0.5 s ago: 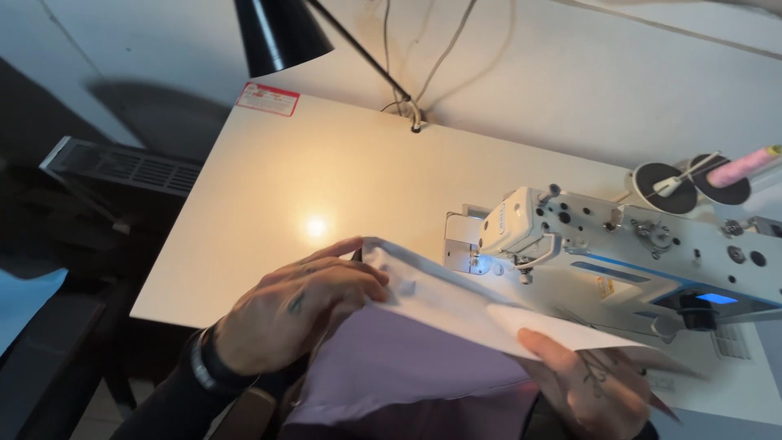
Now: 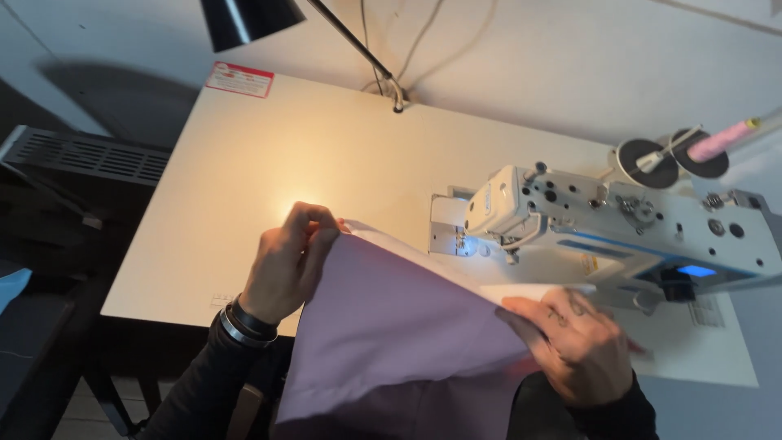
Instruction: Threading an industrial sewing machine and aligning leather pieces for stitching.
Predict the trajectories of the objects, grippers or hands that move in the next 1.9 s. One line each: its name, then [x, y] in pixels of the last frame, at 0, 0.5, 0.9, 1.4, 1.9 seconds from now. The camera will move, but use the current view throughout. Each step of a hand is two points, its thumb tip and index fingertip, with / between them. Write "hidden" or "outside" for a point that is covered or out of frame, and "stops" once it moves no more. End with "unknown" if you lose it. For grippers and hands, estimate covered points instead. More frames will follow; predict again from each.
purple leather piece with white strip: [406, 332] [399, 337] [395, 346] [428, 342] [437, 341]
left hand: [332, 233]/[327, 226] [340, 258]/[333, 232] [335, 263]/[337, 251] [325, 287]/[331, 284] [388, 301]/[394, 291]
right hand: [507, 325]/[507, 303] [532, 331]/[529, 314] [559, 350]/[556, 319] [596, 370]/[592, 346] [535, 359]/[559, 305]

